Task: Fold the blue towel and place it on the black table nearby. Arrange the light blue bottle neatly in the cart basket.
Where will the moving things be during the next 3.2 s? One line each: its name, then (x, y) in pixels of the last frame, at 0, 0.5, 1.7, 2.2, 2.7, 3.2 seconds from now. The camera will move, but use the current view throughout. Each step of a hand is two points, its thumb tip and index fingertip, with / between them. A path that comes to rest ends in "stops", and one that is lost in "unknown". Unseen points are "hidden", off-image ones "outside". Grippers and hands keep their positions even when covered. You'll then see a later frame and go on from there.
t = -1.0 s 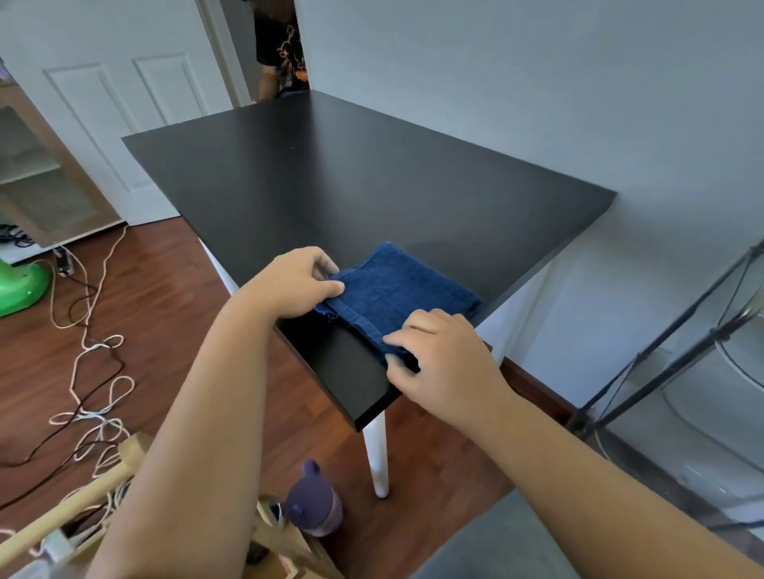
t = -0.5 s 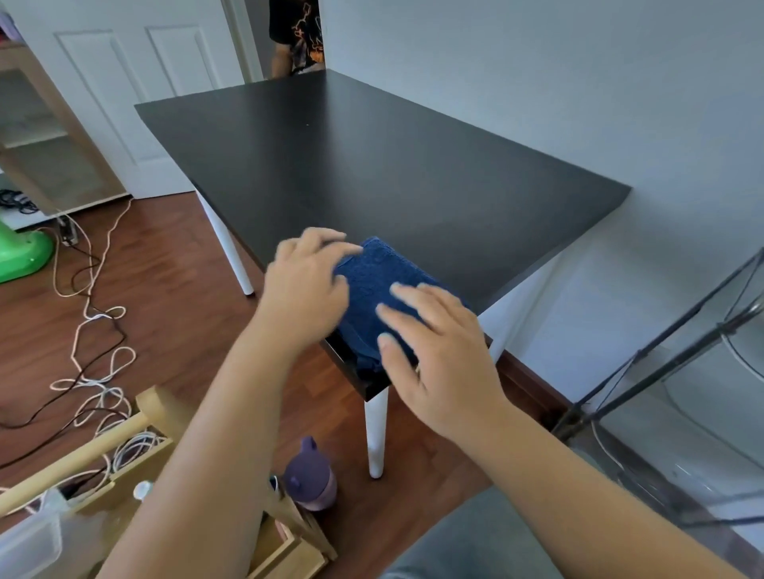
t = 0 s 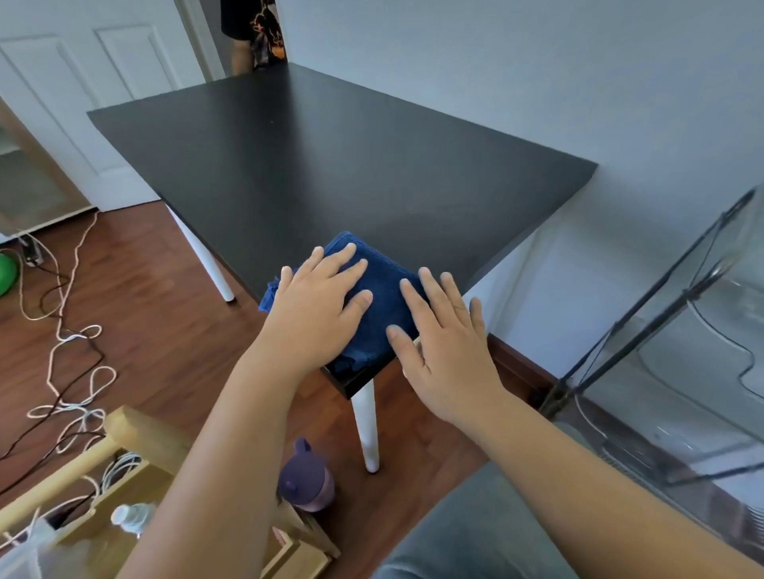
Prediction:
left hand: (364, 285)/(364, 254) (681, 329)/(707, 288) outside outside outside outside
right hand: (396, 325)/(404, 279) (711, 331)/(723, 294) outside outside outside outside

